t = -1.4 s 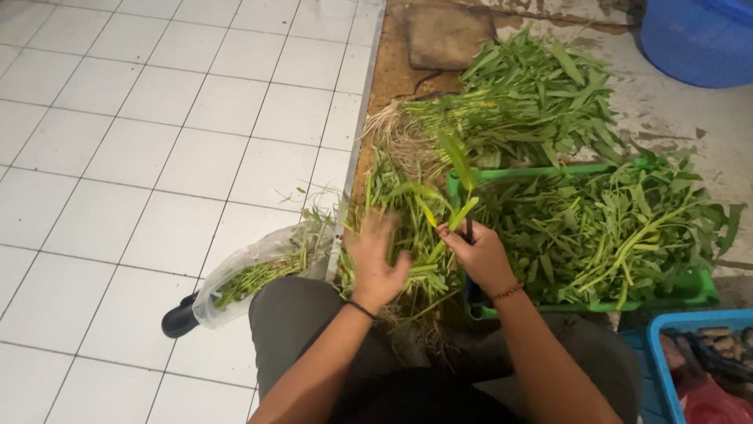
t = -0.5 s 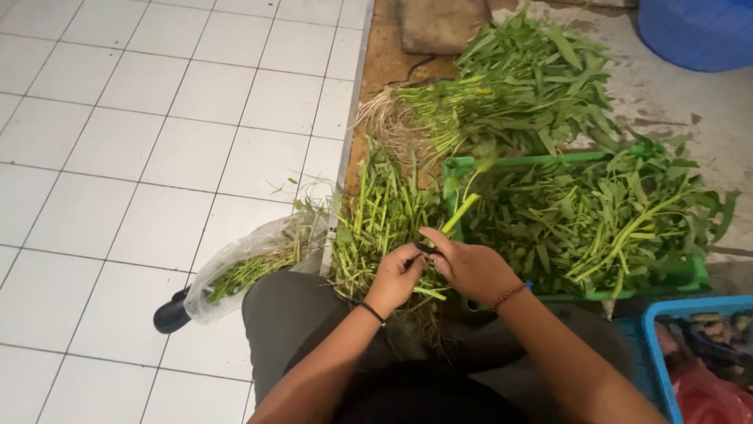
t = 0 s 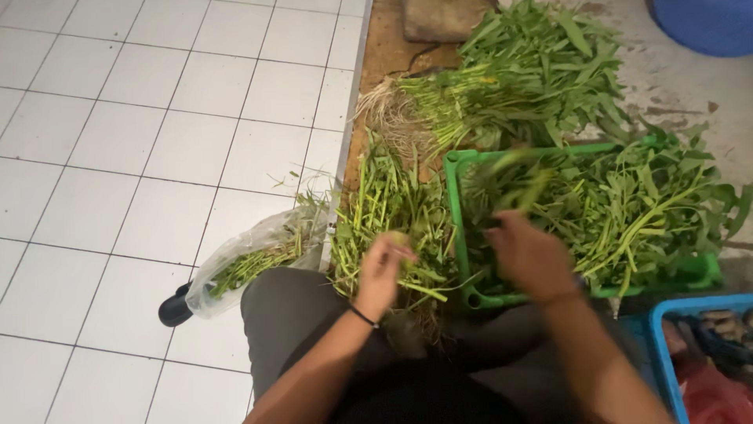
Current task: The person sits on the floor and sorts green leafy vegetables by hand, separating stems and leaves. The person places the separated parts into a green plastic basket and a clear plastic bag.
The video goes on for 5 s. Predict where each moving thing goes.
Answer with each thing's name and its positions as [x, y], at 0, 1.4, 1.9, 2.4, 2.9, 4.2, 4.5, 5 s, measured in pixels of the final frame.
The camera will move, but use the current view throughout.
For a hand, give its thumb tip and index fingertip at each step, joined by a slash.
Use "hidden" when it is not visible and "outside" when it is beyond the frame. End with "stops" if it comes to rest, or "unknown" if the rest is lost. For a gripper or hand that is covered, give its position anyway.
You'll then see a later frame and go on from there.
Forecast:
black knife with blue handle end: [518, 238] [420, 270] [418, 247] [454, 243] [459, 237] [410, 230] [420, 222] [463, 237]
handful of green stems with roots: hidden [380, 244] [386, 238] [408, 230] [425, 221] [361, 236] [362, 237] [366, 225]
left hand: [402, 247]/[407, 238] [342, 245]/[316, 218] [377, 255]/[351, 213] [384, 250]/[359, 209] [413, 250]/[409, 226] [371, 261]/[379, 257] [377, 259]/[381, 255] [382, 248]/[387, 242]
right hand: [494, 234]/[500, 220] [389, 244]/[401, 242] [392, 227]/[409, 228] [429, 229]/[432, 229] [443, 199]/[443, 206] [387, 225]/[398, 230] [397, 216]/[407, 207] [437, 207]/[444, 216]

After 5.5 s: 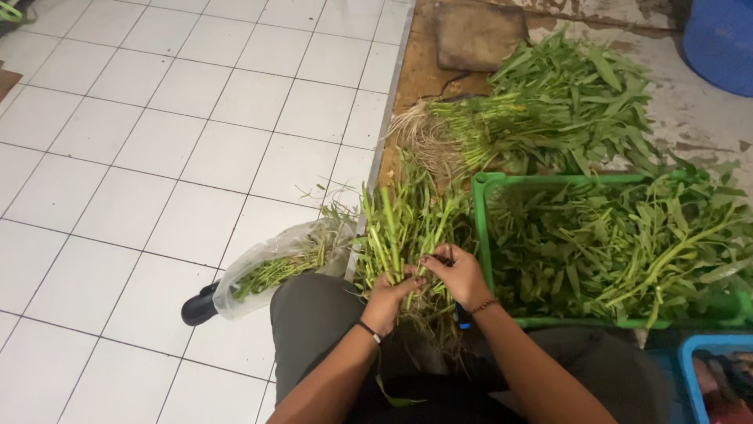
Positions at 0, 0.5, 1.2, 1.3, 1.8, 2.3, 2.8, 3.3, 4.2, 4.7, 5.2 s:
black knife with blue handle end: [453, 287] [459, 281] [456, 294] [460, 285] [449, 282] [454, 286] [442, 285] [420, 285] [459, 317] [496, 305] [492, 294]
handful of green stems with roots: [402, 253] [404, 256] [401, 258] [401, 259] [408, 265] [410, 266] [409, 264] [388, 262] [402, 241] [402, 241] hidden
short green stem pieces: hidden hidden hidden hidden [460, 249] [463, 251] [454, 252] [432, 251] [437, 271] [484, 253] hidden
left hand: [417, 279]/[418, 272] [412, 276]/[416, 272] [400, 276]/[414, 272] [404, 280]/[415, 273] [417, 287]/[424, 284] [421, 289]/[428, 289] [408, 286]/[415, 286] [379, 286]/[389, 284] [429, 280]/[431, 272] [401, 274]/[405, 260] [375, 265]/[353, 250]
right hand: [428, 259]/[435, 263] [439, 273]/[423, 253] [431, 289]/[430, 281] [440, 276]/[435, 263] [432, 283]/[423, 268] [430, 284]/[440, 280] [419, 281]/[430, 277] [397, 284]/[399, 265] [423, 336]/[425, 318] [459, 315]/[460, 292] [642, 278]/[656, 247]

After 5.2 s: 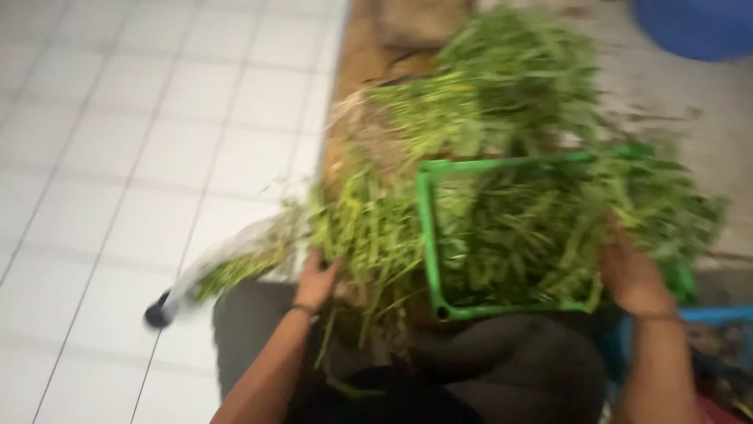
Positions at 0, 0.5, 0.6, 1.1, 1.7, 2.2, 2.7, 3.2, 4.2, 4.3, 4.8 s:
black knife with blue handle end: [452, 280] [451, 270] [430, 264] [443, 266] [433, 273] [426, 279] [417, 280] [406, 277] [430, 269] [434, 270] [512, 289]
left hand: [342, 256]/[319, 243] [415, 295]/[413, 271] [417, 297]/[418, 275] [410, 274]/[406, 252] [362, 245]/[346, 227] [364, 246]/[363, 238] [351, 223]/[345, 223] [321, 219]/[322, 210] [335, 263]/[335, 252] [344, 268]/[328, 250] [370, 310]/[362, 261]
right hand: [600, 251]/[614, 219] [437, 273]/[434, 253] [419, 267]/[415, 250] [433, 268]/[435, 254] [423, 276]/[423, 263] [416, 282]/[420, 265] [408, 286]/[407, 266] [398, 282]/[399, 264] [419, 273]/[420, 257] [424, 270]/[427, 257] [496, 275]/[486, 260]

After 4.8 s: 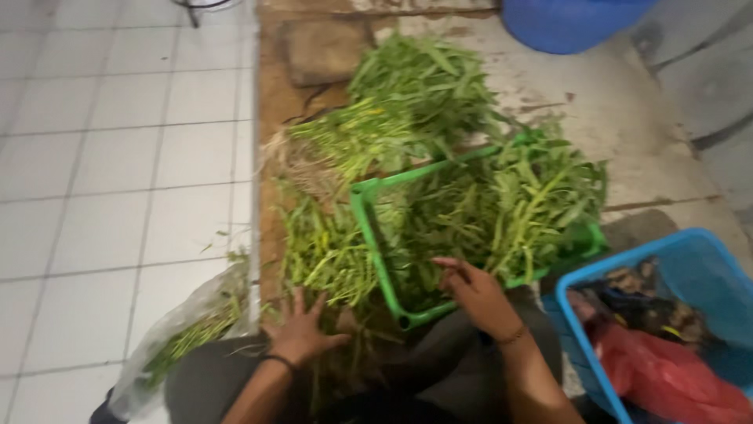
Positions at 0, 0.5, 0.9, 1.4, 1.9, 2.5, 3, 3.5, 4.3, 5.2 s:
black knife with blue handle end: [468, 283] [540, 275] hidden hidden hidden hidden hidden hidden [466, 281] [493, 258]
bunch of long leafy stalks: [539, 203] [539, 203] [520, 201] [514, 210] [510, 208] [514, 208] [510, 206] [507, 214] [494, 209] [400, 191]
left hand: [342, 341]/[324, 293] [470, 242]/[438, 252] [481, 250]/[453, 252] [464, 257]/[444, 252] [458, 259]/[451, 264] [461, 259]/[460, 259] [465, 259]/[464, 255] [460, 267]/[461, 262] [451, 263]/[454, 262] [383, 243]/[388, 244]
right hand: [451, 273]/[439, 262] [533, 265]/[528, 260] [487, 251]/[493, 270] [477, 268]/[473, 272] [475, 275]/[471, 278] [472, 270]/[470, 263] [477, 266]/[476, 263] [476, 278]/[470, 271] [443, 282]/[459, 280] [453, 230]/[473, 212]

